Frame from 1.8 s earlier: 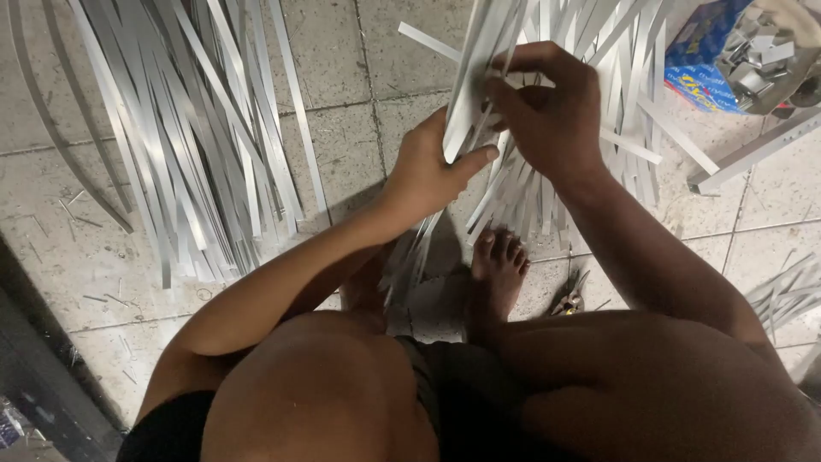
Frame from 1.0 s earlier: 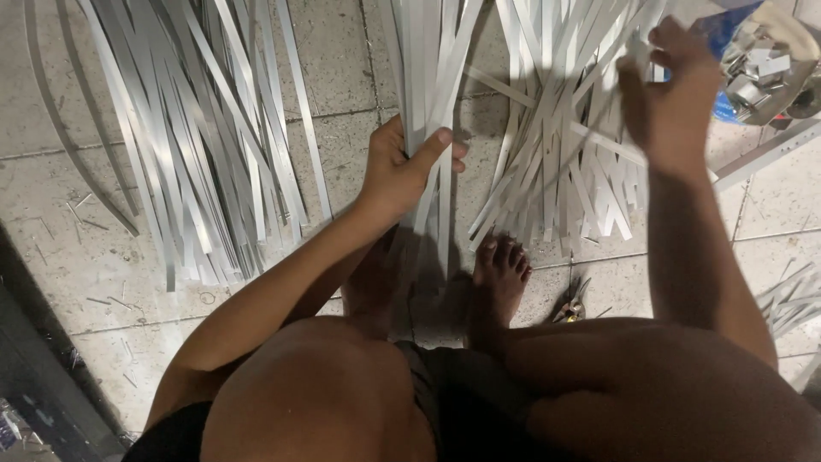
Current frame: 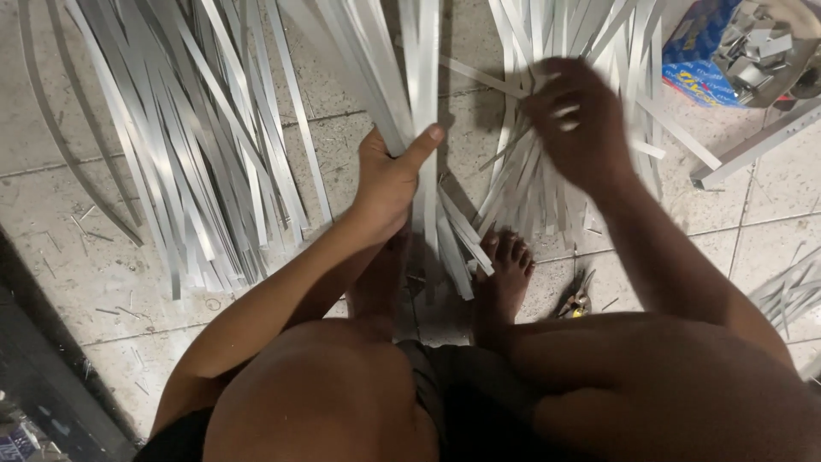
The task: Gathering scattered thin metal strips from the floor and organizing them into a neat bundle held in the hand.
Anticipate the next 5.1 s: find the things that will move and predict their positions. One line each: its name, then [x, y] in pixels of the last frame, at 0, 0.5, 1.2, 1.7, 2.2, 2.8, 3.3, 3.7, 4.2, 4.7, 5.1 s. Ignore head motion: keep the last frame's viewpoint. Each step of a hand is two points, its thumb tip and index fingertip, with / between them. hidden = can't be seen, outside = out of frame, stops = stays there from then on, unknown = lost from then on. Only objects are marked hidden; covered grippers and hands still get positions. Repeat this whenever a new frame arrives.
bundle of metal strips: [413, 128] [434, 139] [441, 140] [418, 142] [427, 139] [435, 137] [438, 136] [426, 139] [384, 127] [380, 133] [379, 131]
pile of metal strips: [580, 103] [580, 103] [580, 103] [580, 103] [580, 103] [580, 103] [580, 103] [580, 103] [592, 98] [605, 105] [603, 103]
thin metal strip: hidden hidden [469, 139] [592, 103] hidden hidden hidden hidden hidden hidden hidden
thin metal strip: hidden hidden hidden hidden hidden hidden [469, 110] [567, 133] hidden hidden hidden
left hand: [447, 112]/[434, 121] [467, 147]/[464, 142] [476, 149]/[479, 148] [445, 135]/[447, 154] [439, 154]/[455, 157] [459, 143]/[460, 148] [469, 144]/[466, 150] [449, 144]/[452, 153] [417, 132]/[416, 143] [408, 139]/[398, 161] [411, 137]/[412, 153]
right hand: [525, 102]/[536, 77] [461, 140]/[471, 154] [473, 110]/[476, 140] [627, 45]/[632, 7] [601, 55]/[588, 62] [477, 103]/[470, 117] [464, 126]/[475, 121] [587, 59]/[637, 9] [471, 162]/[474, 134] [542, 145]/[540, 129] [506, 111]/[498, 71]

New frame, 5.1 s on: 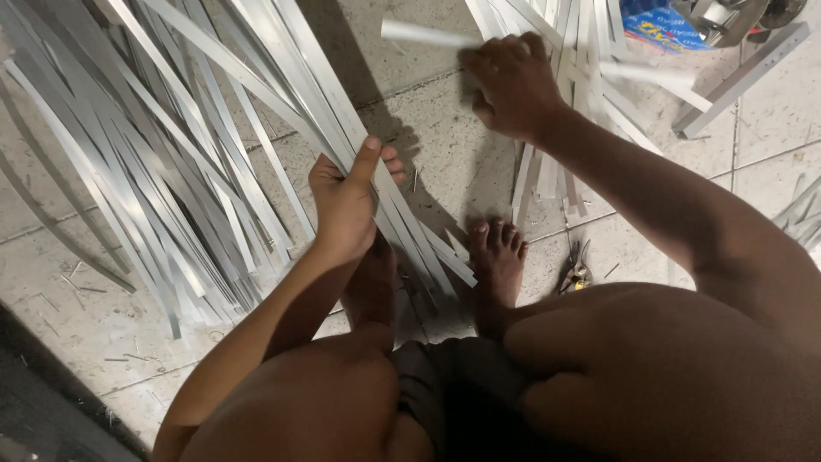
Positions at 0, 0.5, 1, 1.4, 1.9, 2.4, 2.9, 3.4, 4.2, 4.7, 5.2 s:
bundle of metal strips: [341, 141] [360, 135] [403, 127] [393, 134] [405, 139] [410, 146] [390, 147] stops
thin metal strip: hidden hidden [424, 118] [467, 114] hidden hidden hidden hidden hidden hidden hidden
left hand: [375, 142]/[379, 157] [392, 141]/[396, 138] [441, 142]/[437, 144] [415, 147]/[412, 172] [432, 145]/[431, 132] [446, 156]/[439, 145] [420, 152]/[424, 151] [423, 153]/[425, 146] [421, 147]/[417, 154] [432, 147]/[428, 145] [428, 148]/[434, 145]
right hand: [474, 93]/[458, 53] [498, 52]/[502, 2] [421, 119]/[432, 108] [460, 80]/[467, 91] [426, 105]/[440, 123] [416, 126]/[439, 138] [532, 27]/outside [434, 117]/[435, 128] [435, 123]/[445, 139] [431, 114]/[443, 135] [455, 94]/[453, 105]

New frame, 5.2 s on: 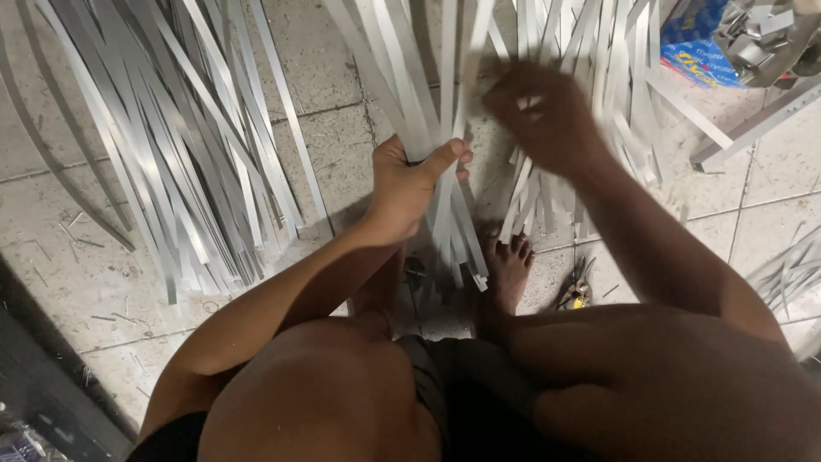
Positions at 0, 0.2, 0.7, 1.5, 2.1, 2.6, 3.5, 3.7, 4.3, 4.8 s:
bundle of metal strips: [426, 141] [427, 144] [439, 144] [416, 144] [419, 139] [389, 136] [392, 131] [395, 133] [402, 137] [419, 137]
pile of metal strips: [590, 87] [590, 87] [590, 87] [590, 87] [590, 87] [579, 80] [640, 69] [644, 63] [650, 57] [640, 71]
left hand: [460, 144]/[465, 143] [453, 142]/[461, 143] [467, 147]/[469, 141] [449, 148]/[452, 146] [444, 146]/[451, 149] [413, 127]/[429, 143] [419, 134]/[427, 146] [420, 136]/[426, 142] [426, 136]/[419, 164] [455, 129]/[454, 141]
right hand: [492, 95]/[487, 106] [480, 98]/[479, 109] [463, 119]/[472, 138] [547, 61]/[557, 77] [538, 87]/[535, 87] [446, 140]/[448, 79] [580, 54]/[591, 7] [587, 45]/[591, 21] [596, 36]/[584, 27] [447, 125]/[443, 126]

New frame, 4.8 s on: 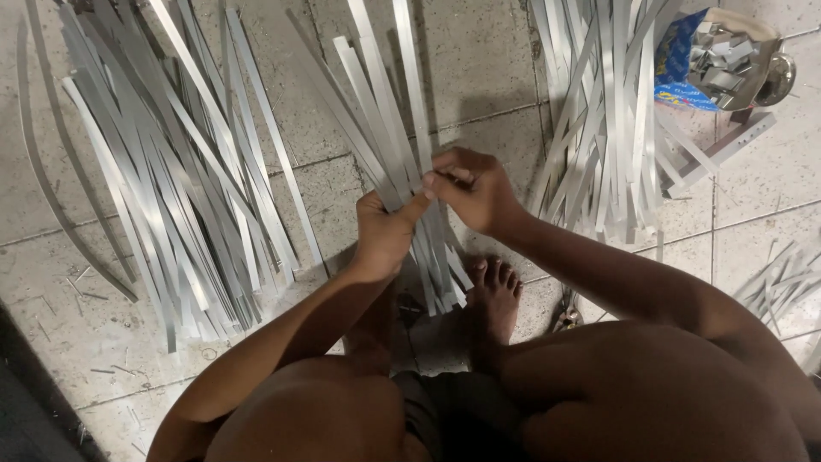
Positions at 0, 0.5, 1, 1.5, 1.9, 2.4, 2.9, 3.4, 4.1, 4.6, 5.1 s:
bundle of metal strips: [402, 182] [406, 193] [402, 188] [413, 188] [416, 186] [411, 183] [410, 187] [426, 187] [432, 181] [434, 181] [424, 186]
thin metal strip: [425, 160] [494, 150] hidden hidden hidden hidden hidden hidden hidden hidden hidden
thin metal strip: hidden [426, 163] [476, 158] hidden hidden hidden hidden hidden hidden hidden hidden
thin metal strip: hidden hidden hidden [448, 183] [505, 206] hidden hidden hidden hidden hidden hidden
left hand: [433, 174]/[433, 184] [430, 186]/[430, 188] [432, 187]/[432, 183] [445, 182]/[445, 186] [444, 186]/[450, 190] [438, 180]/[445, 193] [430, 185]/[449, 181] [450, 190]/[456, 216] [444, 189]/[460, 193] [451, 192]/[472, 190] [439, 192]/[466, 192]
right hand: [427, 171]/[423, 171] [486, 136]/[494, 123] [479, 145]/[473, 147] [460, 157]/[458, 160] [496, 133]/[504, 106] [547, 108]/[579, 69] [546, 118]/[534, 126] [444, 159]/[448, 173] [476, 155]/[469, 160] [455, 158]/[456, 171] [527, 124]/[550, 87]

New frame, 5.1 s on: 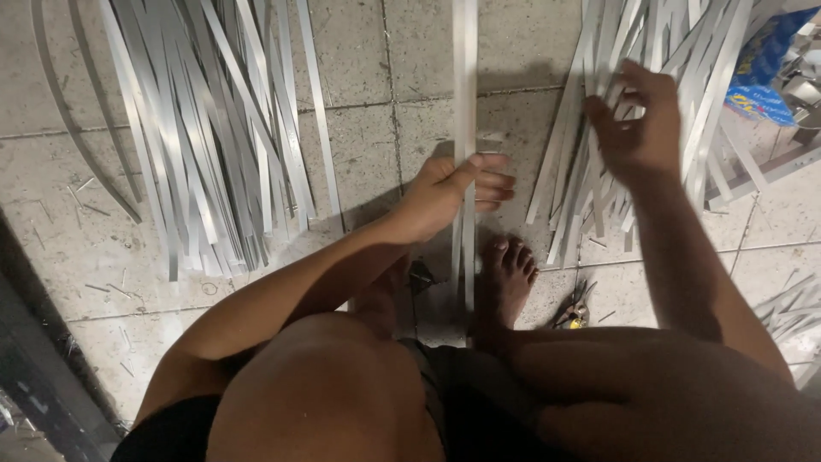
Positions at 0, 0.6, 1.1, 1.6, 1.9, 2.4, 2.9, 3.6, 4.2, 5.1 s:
bundle of metal strips: hidden hidden hidden hidden hidden hidden hidden hidden [166, 127] [251, 132]
left hand: [482, 161]/[510, 165] [487, 165]/[514, 179] [449, 166]/[456, 156] [306, 120]/[223, 83] [249, 120]/[209, 94] [262, 116]/[227, 90] [227, 80]/[160, 72] [211, 105]/[116, 94] [196, 135]/[131, 113] unknown
right hand: [590, 102]/[625, 65] [604, 97]/[647, 59] [620, 87]/[624, 86] [586, 108]/[588, 91] [574, 113]/[575, 103] [559, 126]/[559, 117] [510, 185]/[502, 167] [529, 178]/[525, 163] [531, 172]/[531, 160] [529, 162]/[523, 147]

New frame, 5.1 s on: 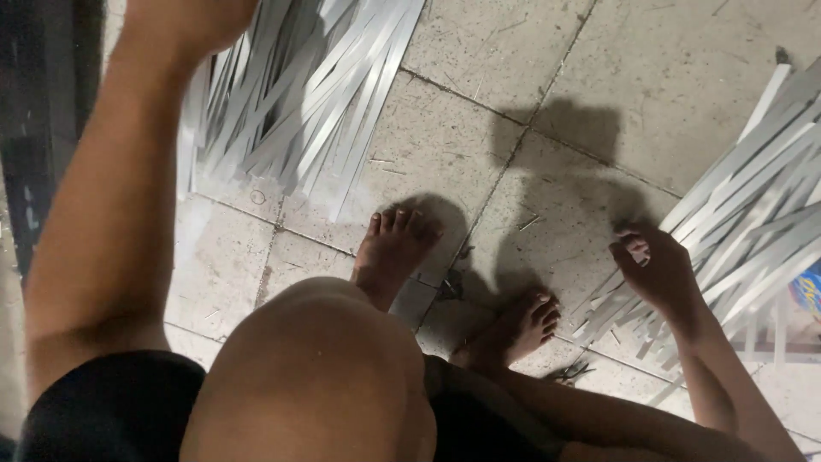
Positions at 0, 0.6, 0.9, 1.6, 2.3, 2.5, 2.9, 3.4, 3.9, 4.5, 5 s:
bundle of metal strips: [423, 99] [539, 165] [524, 180] [505, 170] [500, 168] [497, 167] [478, 163] [477, 162] [479, 165] [487, 173] [495, 175]
thin metal strip: hidden hidden hidden hidden hidden [540, 150] [578, 156] [586, 166] [572, 162] hidden hidden
thin metal strip: hidden hidden hidden hidden hidden hidden [536, 126] [541, 134] [543, 138] [618, 167] hidden
right hand: [617, 248]/[615, 232] [591, 118]/[591, 104] [564, 150]/[562, 176] [561, 153]/[562, 148] [564, 149]/[550, 158] [535, 170]/[535, 159] [569, 166]/[573, 157] [590, 163]/[606, 153] [591, 166]/[591, 173] [624, 140]/[606, 157] [565, 155]/[554, 159]

